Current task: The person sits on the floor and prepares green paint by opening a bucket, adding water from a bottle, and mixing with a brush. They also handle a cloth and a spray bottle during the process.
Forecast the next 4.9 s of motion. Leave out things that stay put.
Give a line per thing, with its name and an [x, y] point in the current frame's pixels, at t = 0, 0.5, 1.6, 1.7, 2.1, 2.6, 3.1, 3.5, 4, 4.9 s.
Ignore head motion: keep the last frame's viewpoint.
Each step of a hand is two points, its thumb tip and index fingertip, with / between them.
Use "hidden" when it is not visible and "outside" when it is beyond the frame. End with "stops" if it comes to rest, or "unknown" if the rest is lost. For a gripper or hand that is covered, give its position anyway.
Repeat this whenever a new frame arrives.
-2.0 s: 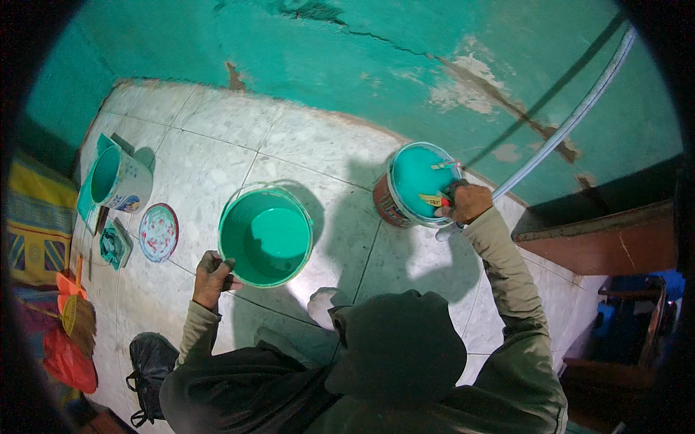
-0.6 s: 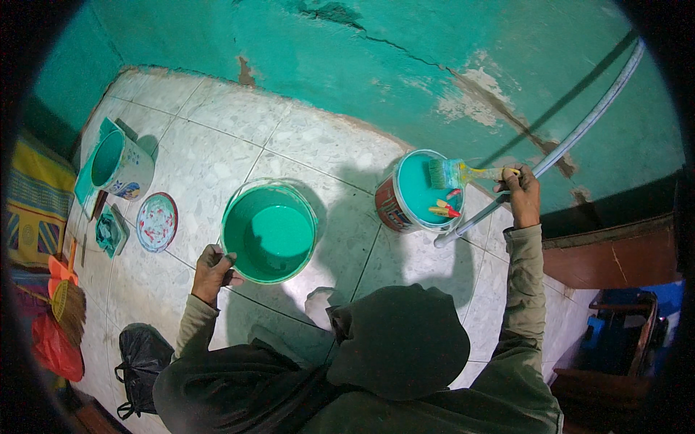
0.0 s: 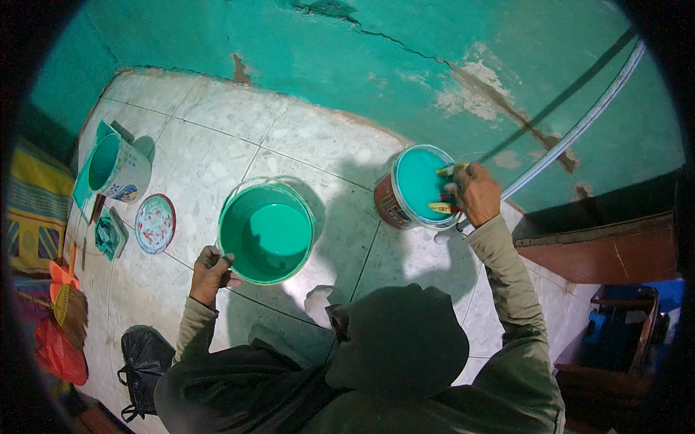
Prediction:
green paint bucket: [266, 233] [265, 232] [264, 233] [265, 233] [265, 232] [265, 233] [265, 232] [265, 232] [266, 232] [251, 242]
wide paintbrush with red-tipped handle: [440, 207] [448, 179] [458, 211] [458, 222] [465, 228] [468, 226] [461, 219] [466, 227] [464, 228] [272, 210]
left hand: [229, 255]/[224, 254] [229, 255]/[224, 254] [229, 255]/[224, 255] [228, 255]/[223, 255] [228, 256]/[222, 255] [229, 254]/[224, 255] [229, 254]/[225, 254] [229, 254]/[224, 254] [229, 254]/[224, 253] [216, 263]/[213, 252]
right hand: [455, 191]/[458, 177] [475, 176]/[476, 178] [483, 232]/[482, 218] [479, 249]/[476, 233] [491, 250]/[485, 231] [497, 242]/[493, 227] [493, 242]/[487, 234] [491, 246]/[491, 233] [494, 245]/[492, 234] [362, 190]/[355, 186]

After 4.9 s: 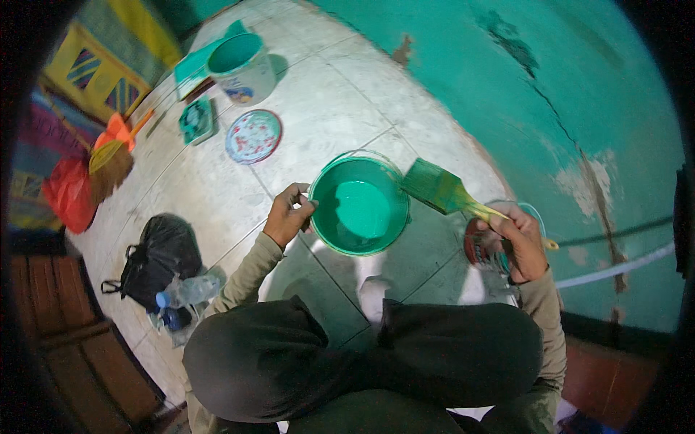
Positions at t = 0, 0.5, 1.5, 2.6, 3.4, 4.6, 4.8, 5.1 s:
green paint bucket: [359, 205] [289, 204] [284, 206] [279, 223] stops
wide paintbrush with red-tipped handle: [448, 194] [337, 204] [337, 201] [263, 211] [291, 235] [270, 222] [267, 214] [271, 232]
left hand: [316, 204]/[315, 192] [260, 233]/[249, 229] [258, 233]/[247, 231] [256, 250]/[246, 246] [258, 255]/[245, 250] [260, 253]/[250, 246] stops
right hand: [498, 219]/[489, 212] [369, 225]/[353, 198] [389, 215]/[358, 193] [272, 194]/[271, 189] [292, 218]/[292, 216] [283, 210]/[278, 208] [281, 204]/[281, 203] [283, 219]/[280, 217]

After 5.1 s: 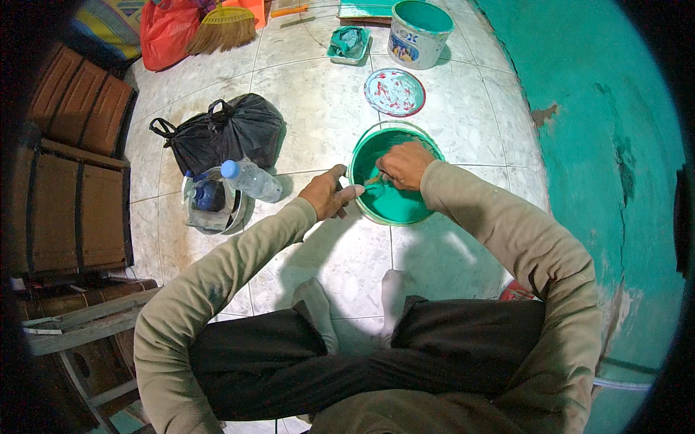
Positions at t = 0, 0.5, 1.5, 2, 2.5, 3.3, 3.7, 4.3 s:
wide paintbrush with red-tipped handle: [375, 179] [382, 186] [373, 172] [398, 193] [383, 159] [393, 198] [383, 170] [400, 195]
right hand: [394, 176]/[392, 172] [394, 182]/[394, 179] [379, 172]/[382, 168] [401, 185]/[406, 185] [400, 161]/[398, 158] [399, 190]/[399, 187] [398, 169]/[396, 165] [406, 188]/[407, 183]

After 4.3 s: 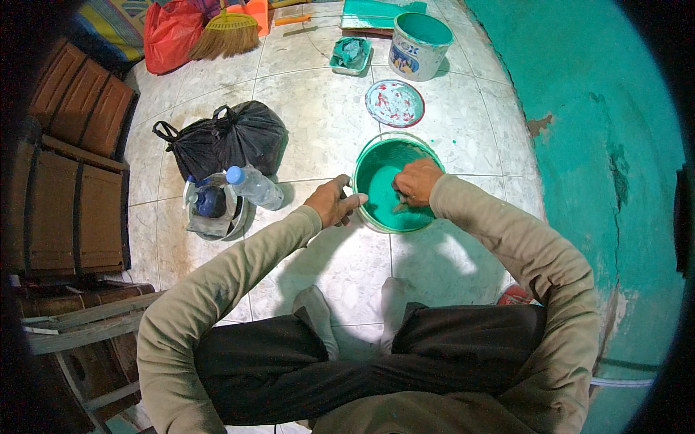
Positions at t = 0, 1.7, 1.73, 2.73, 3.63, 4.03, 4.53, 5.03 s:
wide paintbrush with red-tipped handle: [401, 204] [386, 199] [381, 196] [387, 205] [401, 209] [374, 188] [377, 195] [380, 202]
right hand: [406, 197]/[408, 192] [398, 190]/[397, 189] [397, 188]/[396, 187] [393, 194]/[394, 191] [395, 197]/[399, 190] [384, 183]/[386, 181] [400, 185]/[405, 184] [383, 194]/[385, 192]

